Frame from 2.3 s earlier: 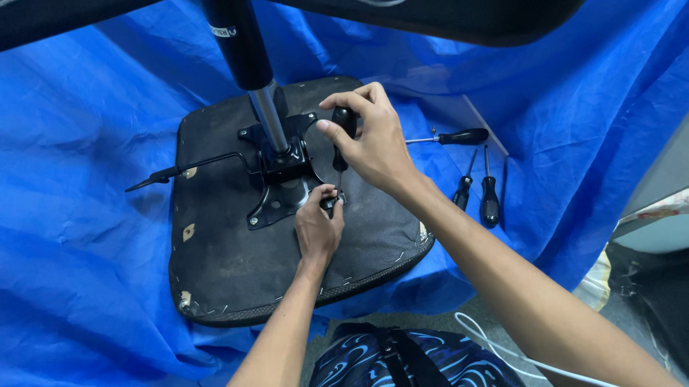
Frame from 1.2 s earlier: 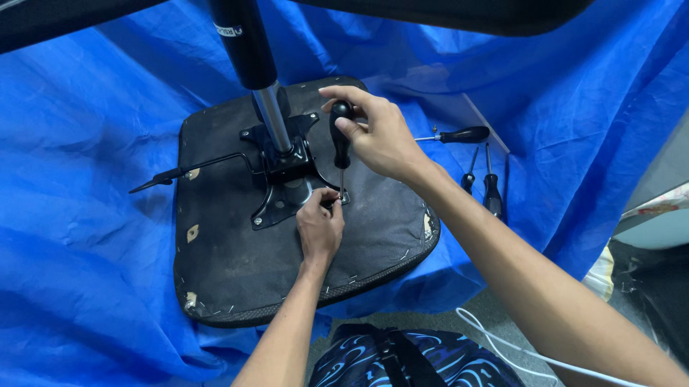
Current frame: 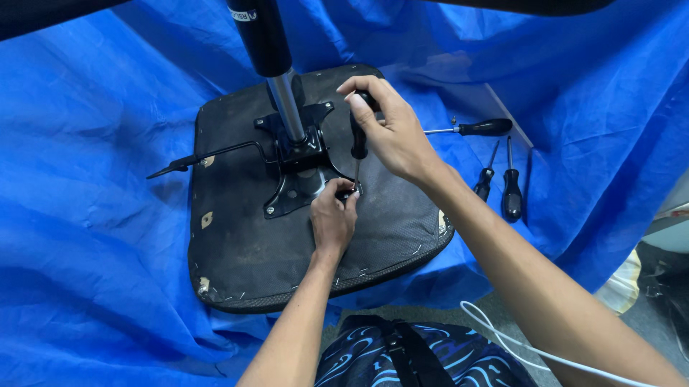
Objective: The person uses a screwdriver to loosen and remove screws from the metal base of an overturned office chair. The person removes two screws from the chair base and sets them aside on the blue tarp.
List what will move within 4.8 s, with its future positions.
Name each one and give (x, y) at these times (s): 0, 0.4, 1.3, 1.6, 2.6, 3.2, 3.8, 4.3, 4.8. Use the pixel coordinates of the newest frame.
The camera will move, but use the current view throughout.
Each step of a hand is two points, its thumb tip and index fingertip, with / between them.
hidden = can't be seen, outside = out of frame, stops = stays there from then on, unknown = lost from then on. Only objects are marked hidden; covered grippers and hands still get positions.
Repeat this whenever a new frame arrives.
right hand: (346, 104)/(341, 91) (345, 114)/(348, 111) (350, 120)/(359, 98) (351, 119)/(366, 96) (336, 111)/(343, 94) (352, 104)/(348, 77) (349, 105)/(337, 85) (349, 105)/(334, 101) (342, 124)/(343, 88)

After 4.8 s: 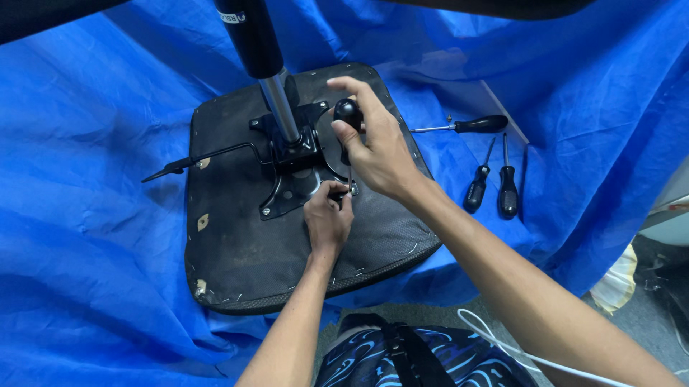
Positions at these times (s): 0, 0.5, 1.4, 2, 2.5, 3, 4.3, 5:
black-handled screwdriver: (348, 142) (351, 138) (346, 138) (346, 135) (347, 133) (351, 130) stops
right hand: (335, 125)/(335, 89) (342, 112)/(337, 88) (324, 112)/(327, 91) (344, 93)/(333, 75) (342, 92)/(335, 69) (355, 79)/(341, 69) (352, 99)/(339, 77) (345, 108)/(349, 67)

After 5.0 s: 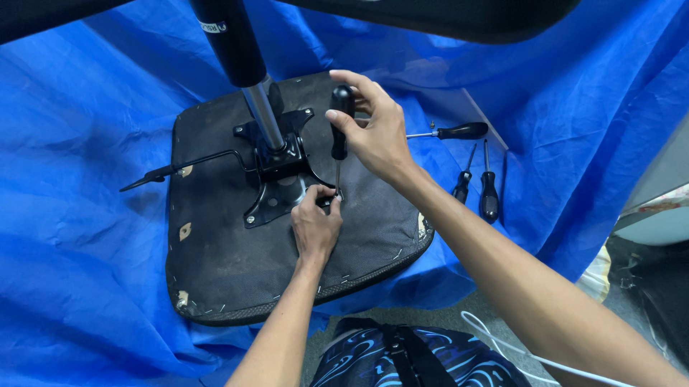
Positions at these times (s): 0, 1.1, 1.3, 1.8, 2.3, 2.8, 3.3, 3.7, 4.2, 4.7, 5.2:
black-handled screwdriver: (339, 138) (334, 144) (332, 145) (327, 146) (331, 143) (332, 143) (327, 146) (333, 143) (337, 143) (333, 148) (332, 152)
right hand: (329, 115)/(332, 75) (324, 128)/(319, 98) (320, 119)/(313, 92) (318, 116)/(303, 95) (313, 99)/(313, 94) (331, 72)/(326, 118) (317, 76)/(316, 111) (324, 73)/(320, 106) (332, 72)/(330, 111) (307, 96)/(324, 124) (295, 110)/(323, 134)

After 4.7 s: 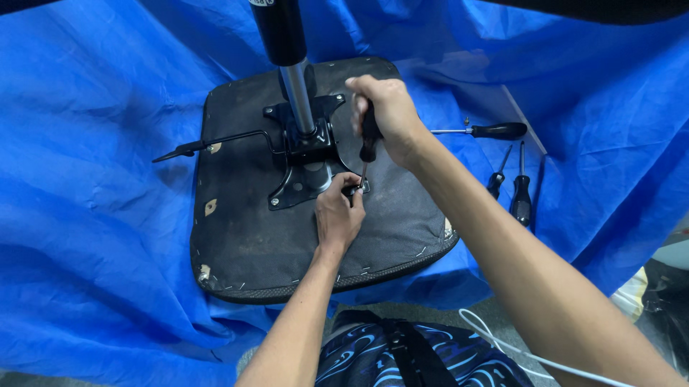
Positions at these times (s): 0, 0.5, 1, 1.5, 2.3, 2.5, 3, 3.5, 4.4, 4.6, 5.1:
black-handled screwdriver: (369, 134) (369, 138) (362, 137) (357, 139) (372, 138) (379, 133) (369, 133) (374, 140) (418, 136) (451, 139) (523, 224)
small metal screw: (362, 186) (364, 186) (362, 186) (363, 185) (364, 183) (365, 182) (364, 181) (360, 182) (388, 204) (388, 204) (408, 183)
left hand: (359, 191)/(355, 180) (361, 190)/(356, 183) (361, 186)/(355, 182) (361, 188)/(356, 183) (362, 186)/(357, 186) (363, 188)/(358, 183) (362, 187)/(356, 182) (362, 186)/(353, 183) (358, 189)/(356, 186) (361, 184)/(359, 181) (403, 186)/(401, 186)
right hand: (349, 78)/(363, 109) (335, 91)/(362, 119) (334, 89)/(349, 120) (327, 86)/(340, 124) (340, 90)/(363, 118) (369, 63)/(377, 100) (366, 50)/(369, 95) (363, 73)/(371, 110) (452, 57)/(452, 93) (491, 61)/(493, 97) (449, 118)/(459, 125)

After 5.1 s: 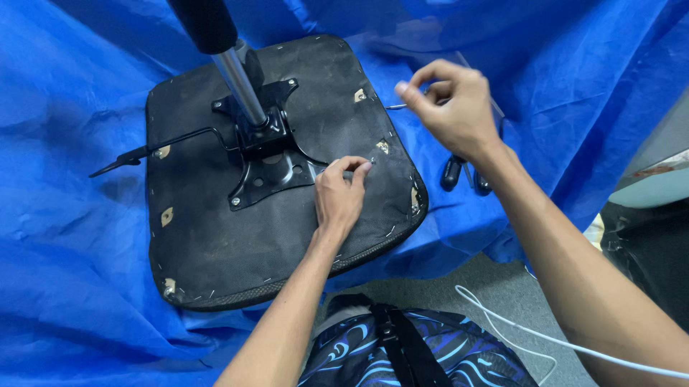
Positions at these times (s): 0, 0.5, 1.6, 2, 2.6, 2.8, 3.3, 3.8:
black-handled screwdriver: (481, 183) (481, 183) (438, 135) (374, 142) (270, 164) (234, 163) (197, 165) (207, 166)
small metal screw: (371, 161) (414, 145) (430, 177) stops
left hand: (367, 165)/(366, 165) (396, 162)/(396, 152) (405, 200)/(399, 184) (355, 179)/(359, 172) (248, 222)/(228, 206) (236, 224)/(221, 208) (232, 221)/(212, 205) (226, 210)/(190, 199)
right hand: (402, 89)/(414, 95) (421, 138)/(423, 143) (446, 30)/(433, 73) (383, 62)/(375, 100) (274, 96)/(276, 134) (245, 85)/(250, 124) (212, 96)/(215, 132) (222, 106)/(222, 139)

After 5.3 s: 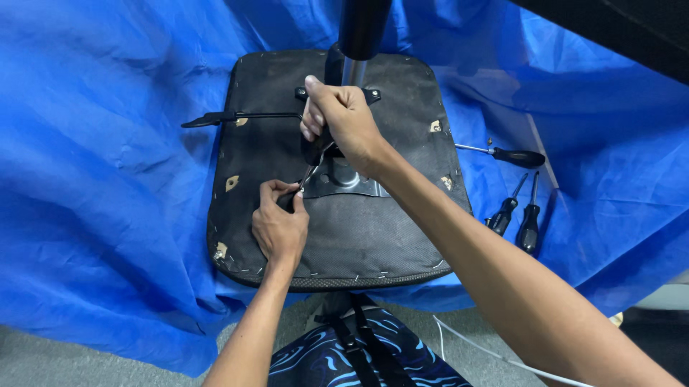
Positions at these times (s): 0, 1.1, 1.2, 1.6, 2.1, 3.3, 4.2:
black-handled screwdriver: (320, 146) (318, 139) (321, 143) (321, 148) (316, 151) (312, 150) (305, 151)
right hand: (308, 72)/(316, 118) (320, 137)/(317, 125) (320, 136)/(329, 125) (322, 143)/(342, 144) (323, 147)/(329, 145) (312, 146)/(327, 136) (290, 65)/(283, 108)

